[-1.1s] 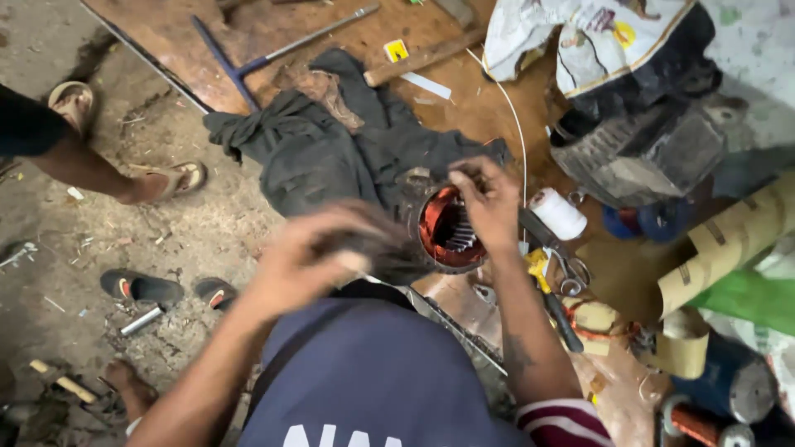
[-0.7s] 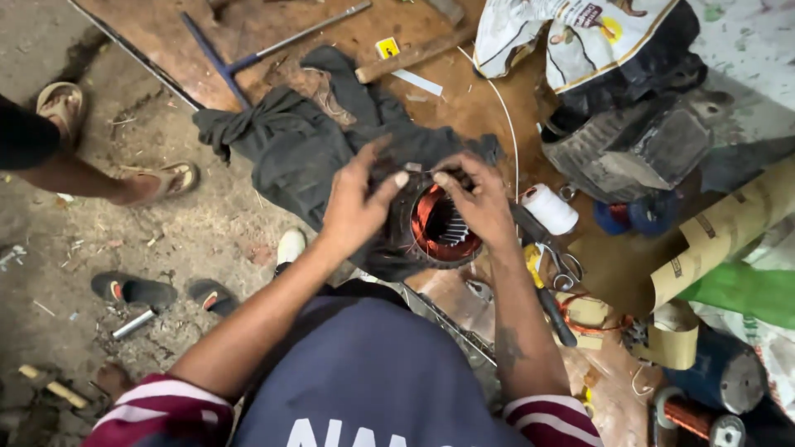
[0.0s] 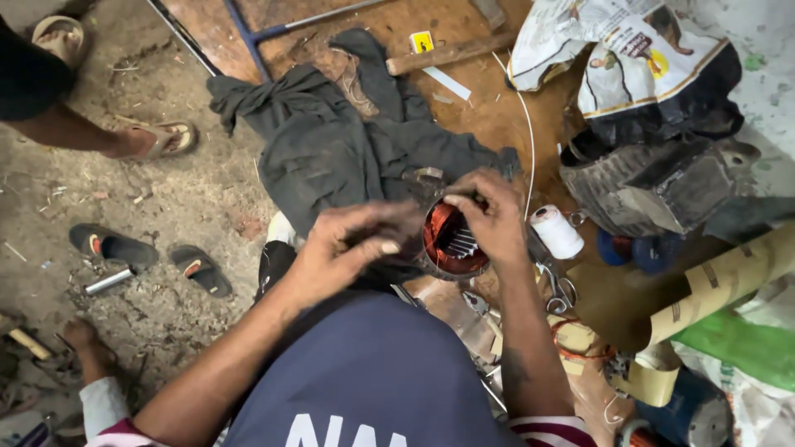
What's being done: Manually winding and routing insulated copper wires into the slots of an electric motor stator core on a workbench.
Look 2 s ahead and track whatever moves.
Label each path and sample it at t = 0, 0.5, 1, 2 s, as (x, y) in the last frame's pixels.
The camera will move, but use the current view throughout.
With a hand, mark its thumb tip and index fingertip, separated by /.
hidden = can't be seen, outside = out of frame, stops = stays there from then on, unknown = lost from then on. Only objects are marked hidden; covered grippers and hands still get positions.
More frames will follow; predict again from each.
thin copper wire strand: (429, 202) (438, 187) (426, 201) (401, 230)
left hand: (391, 237)/(404, 205) (427, 203)/(435, 190) (416, 168)/(421, 137) (362, 245)/(363, 234)
right hand: (450, 198)/(454, 189) (609, 220)/(612, 199) (534, 183)/(536, 180) (436, 221)/(433, 211)

